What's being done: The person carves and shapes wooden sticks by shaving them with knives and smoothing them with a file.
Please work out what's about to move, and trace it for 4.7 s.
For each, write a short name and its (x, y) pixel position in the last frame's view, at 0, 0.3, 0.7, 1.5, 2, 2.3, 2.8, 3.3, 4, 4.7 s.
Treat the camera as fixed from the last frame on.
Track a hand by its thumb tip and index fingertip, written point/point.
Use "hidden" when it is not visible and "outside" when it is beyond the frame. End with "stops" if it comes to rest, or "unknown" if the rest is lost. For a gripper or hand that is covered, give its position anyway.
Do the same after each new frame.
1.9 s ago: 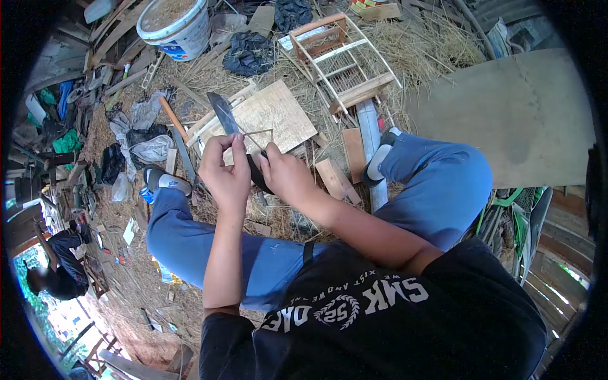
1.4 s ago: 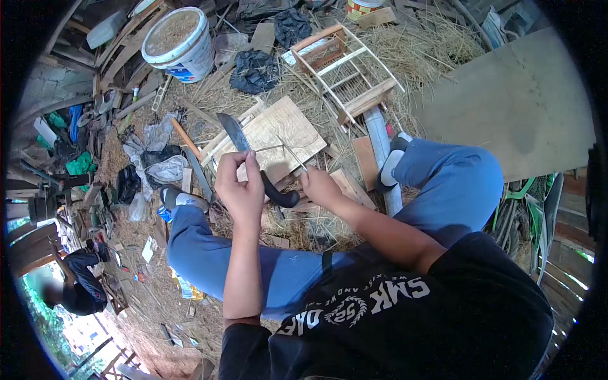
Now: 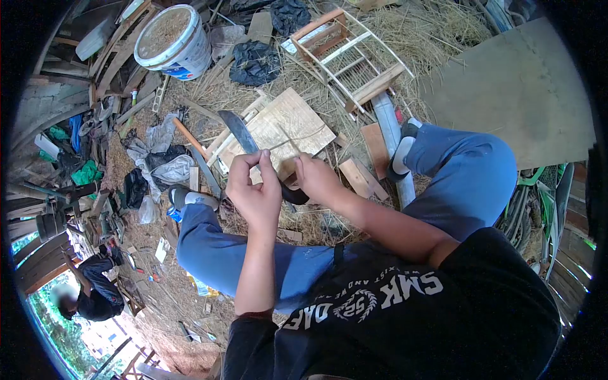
pointed steel knife with black handle: (298, 154) (303, 154) (276, 156) (308, 155) (276, 156) (279, 158) (298, 152) (302, 152) (290, 148) (277, 157)
right hand: (296, 160)/(302, 166) (302, 158)/(306, 167) (278, 162)/(287, 170) (309, 160)/(318, 166) (279, 164)/(288, 174) (280, 167)/(291, 173) (290, 164)/(301, 167) (301, 162)/(310, 165) (293, 154)/(297, 165) (277, 165)/(288, 170)

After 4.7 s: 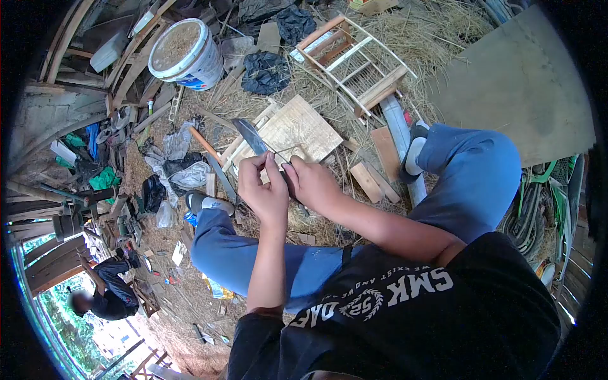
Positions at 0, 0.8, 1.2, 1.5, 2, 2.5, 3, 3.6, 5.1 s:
pointed steel knife with black handle: (284, 160) (305, 152) (281, 159) (283, 160) (313, 160) (276, 157) (282, 158) (312, 158) (305, 159)
right hand: (284, 167)/(296, 173) (307, 156)/(311, 166) (283, 167)/(293, 176) (283, 167)/(294, 174) (313, 165)/(319, 174) (279, 164)/(288, 174) (283, 167)/(292, 172) (312, 166)/(319, 172) (307, 164)/(312, 170)

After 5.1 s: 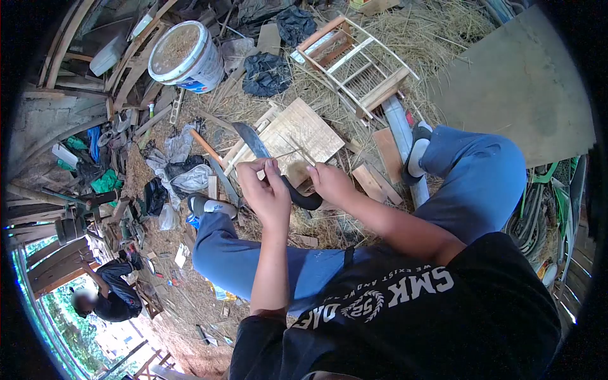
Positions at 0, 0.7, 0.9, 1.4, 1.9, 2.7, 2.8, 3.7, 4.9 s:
thin wooden stick: (282, 156) (277, 159) (273, 184) (307, 236) (301, 220) (326, 182) (365, 207) (356, 226) (317, 206)
pointed steel knife with black handle: (307, 162) (318, 136) (329, 97) (277, 52) (295, 157) (314, 103) outside outside (331, 175)
left hand: (268, 162)/(264, 167) (254, 180)/(251, 184) (252, 214)/(248, 223) (258, 239)/(299, 210) (299, 227)/(327, 232) (332, 197)/(355, 202) (352, 225)/(370, 229) (351, 242)/(372, 243) (325, 217)/(342, 209)
right hand: (309, 168)/(314, 173) (319, 142)/(316, 160) (320, 106)/(318, 122) (282, 104)/(305, 119) (332, 176)/(339, 136) (346, 112)/(372, 85) outside/(381, 18) (367, 10)/(390, 21) (358, 198)/(385, 148)

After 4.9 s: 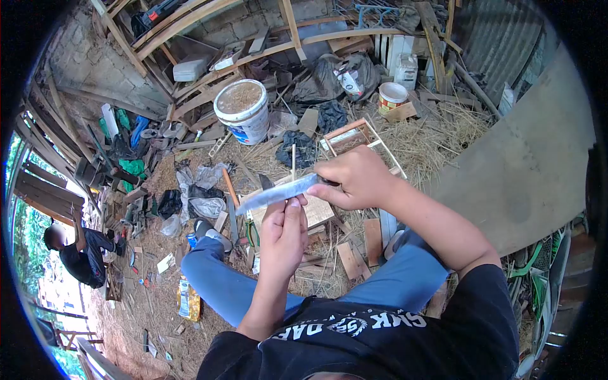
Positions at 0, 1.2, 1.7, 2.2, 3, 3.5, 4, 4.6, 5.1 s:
thin wooden stick: (294, 195) (301, 194) (303, 203) (295, 195) (298, 202) (303, 200) (298, 201) (290, 196) (300, 198)
pointed steel knife with black handle: (304, 184) (319, 133) (305, 196) (314, 141) (308, 195) (358, 106) (306, 192) (311, 168) (308, 183)
left hand: (295, 200)/(305, 203) (301, 206)/(310, 210) (303, 206)/(310, 208) (300, 204)/(308, 207) (300, 201)/(307, 204) (304, 214)/(313, 218) (297, 204)/(305, 206) (289, 205)/(301, 212) (300, 207)/(311, 213)
right hand: (312, 194)/(334, 184) (332, 144)/(350, 141) (316, 203)/(342, 189) (326, 148)/(344, 144) (314, 204)/(333, 188) (357, 104)/(365, 114) (313, 200)/(334, 185) (320, 172)/(343, 171) (316, 195)/(338, 180)

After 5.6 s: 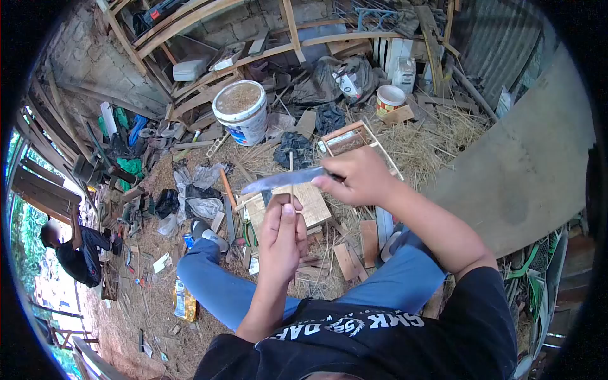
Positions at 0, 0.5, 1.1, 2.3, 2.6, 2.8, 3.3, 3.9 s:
pointed steel knife with black handle: (309, 175) (304, 191) (304, 184) (303, 194) (310, 137) (323, 129) (301, 190) (302, 166)
left hand: (289, 204)/(301, 208) (295, 208)/(304, 210) (290, 205)/(301, 209) (291, 205)/(301, 210) (289, 207)/(300, 214) (284, 210)/(296, 220) (290, 203)/(298, 207) (281, 201)/(295, 207)
right hand: (316, 178)/(339, 177) (310, 201)/(333, 186) (311, 193)/(334, 186) (311, 202)/(331, 187) (322, 144)/(339, 145) (330, 138)/(346, 145) (310, 197)/(333, 184) (311, 174)/(332, 172)

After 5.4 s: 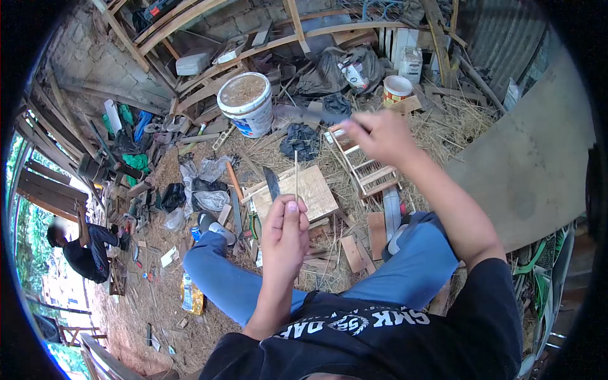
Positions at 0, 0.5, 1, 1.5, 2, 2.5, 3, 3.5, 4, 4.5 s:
thin wooden stick: (296, 194) (299, 195) (296, 189) (307, 197) (294, 191) (298, 190) (291, 196) (245, 205) (224, 224) (205, 233)
pointed steel knife with black handle: (334, 118) (308, 192) (311, 172) (343, 98) (308, 187) (311, 174) (350, 116) (298, 170) (286, 152) (285, 155)
left hand: (292, 203)/(305, 210) (294, 200)/(303, 204) (294, 195)/(304, 199) (303, 206)/(314, 212) (291, 198)/(300, 201) (295, 197)/(305, 201) (288, 203)/(298, 204) (228, 207)/(228, 203) (224, 223)/(227, 217) (198, 230)/(203, 229)
right hand: (340, 129)/(360, 136) (317, 198)/(339, 186) (321, 177)/(341, 171) (347, 116)/(365, 121) (313, 196)/(337, 180) (318, 179)/(341, 174) (347, 114)/(360, 126) (289, 186)/(303, 196) (287, 180)/(293, 178) (286, 170)/(299, 169)

